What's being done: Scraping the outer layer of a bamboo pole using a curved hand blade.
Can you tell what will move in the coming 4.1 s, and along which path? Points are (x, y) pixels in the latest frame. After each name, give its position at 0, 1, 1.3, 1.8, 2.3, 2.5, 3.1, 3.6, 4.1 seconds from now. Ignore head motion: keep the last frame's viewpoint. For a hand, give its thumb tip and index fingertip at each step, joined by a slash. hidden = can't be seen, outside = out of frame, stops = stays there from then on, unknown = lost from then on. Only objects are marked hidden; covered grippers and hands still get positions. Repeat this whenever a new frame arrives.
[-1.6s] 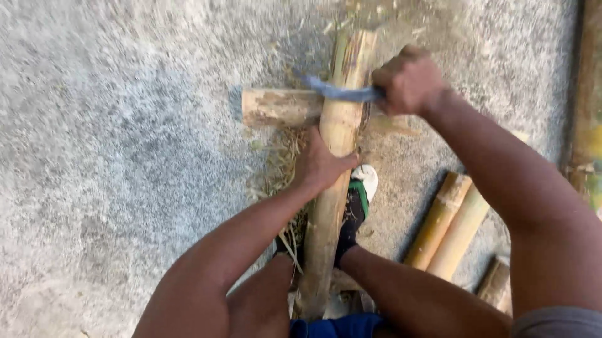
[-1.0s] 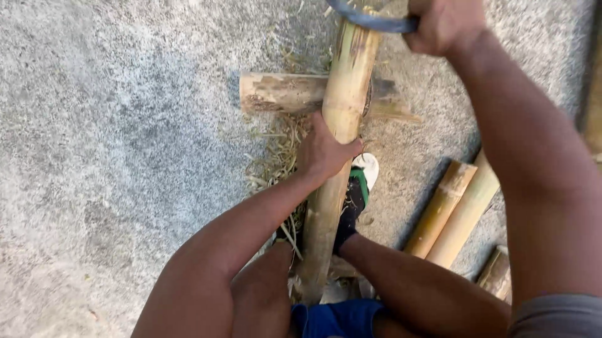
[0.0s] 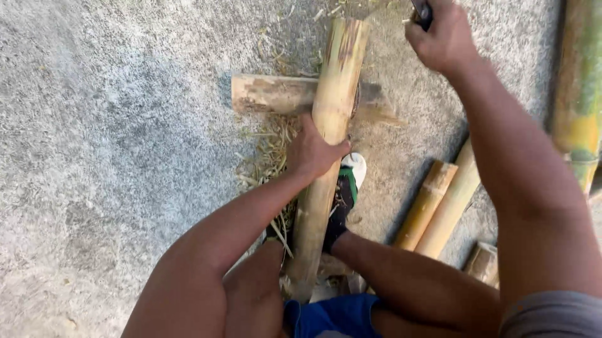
curved metal hand blade: (420, 6) (350, 79) (367, 39) (353, 81) outside (354, 80) (377, 42) (379, 32) outside
right hand: (410, 39)/(418, 25) (385, 63)/(387, 68) (390, 45)/(401, 57) (384, 61)/(397, 72) (417, 30)/(427, 36) (395, 63)/(406, 70) (402, 42)/(413, 53) (407, 50)/(419, 56) (424, 21)/(433, 36)

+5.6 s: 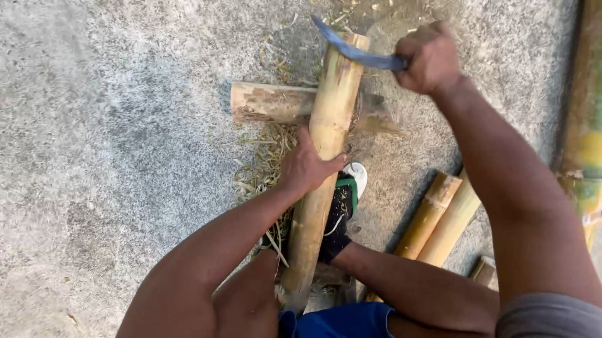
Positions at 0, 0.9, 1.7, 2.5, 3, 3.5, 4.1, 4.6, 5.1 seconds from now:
curved metal hand blade: (367, 59) (345, 113) (339, 101) (329, 114) (347, 71) (362, 86) (351, 86) (347, 90) (357, 76)
right hand: (394, 57)/(401, 74) (394, 68)/(406, 76) (378, 81)/(386, 87) (374, 76)/(387, 86) (376, 67)/(387, 78) (367, 104)/(386, 107) (394, 70)/(402, 80) (371, 89)/(378, 96) (372, 84)/(379, 96)

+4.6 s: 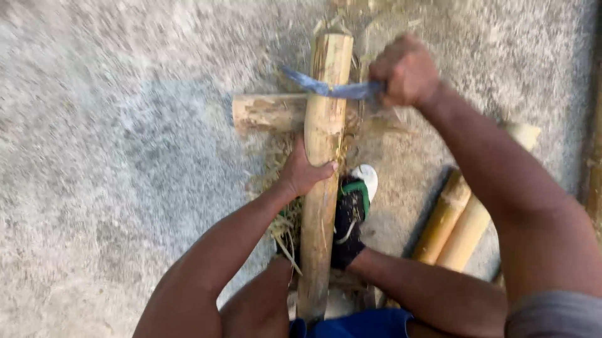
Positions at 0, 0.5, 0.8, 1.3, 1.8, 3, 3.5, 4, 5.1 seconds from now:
curved metal hand blade: (341, 91) (350, 77) (356, 58) (333, 110) (358, 41) (338, 82) (345, 70) (348, 64) (348, 58)
pale partly scraped bamboo pole: (320, 178) (319, 176) (319, 175) (321, 183) (321, 165) (322, 178) stops
right hand: (366, 89)/(375, 95) (365, 84)/(375, 96) (384, 63)/(394, 75) (387, 59)/(391, 72) (386, 78)/(383, 72) (378, 71)/(381, 82) (371, 72)/(381, 85) (401, 45)/(406, 59) (384, 51)/(391, 60)

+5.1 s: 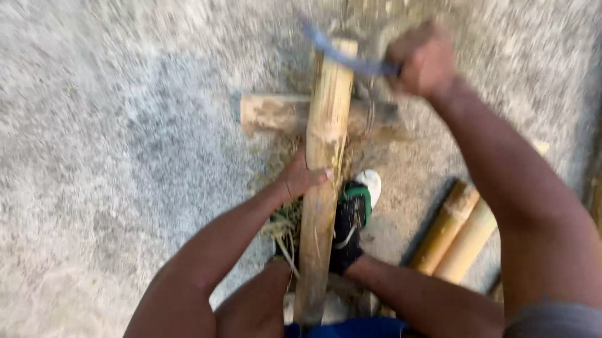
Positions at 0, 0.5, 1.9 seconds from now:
curved metal hand blade: (354, 64) (338, 106) (359, 31)
pale partly scraped bamboo pole: (321, 183) (318, 198) (309, 182)
left hand: (331, 176)/(323, 139) (331, 179)/(326, 140) (292, 101)/(268, 71)
right hand: (390, 58)/(397, 67) (376, 74)/(385, 84) (395, 54)/(395, 62)

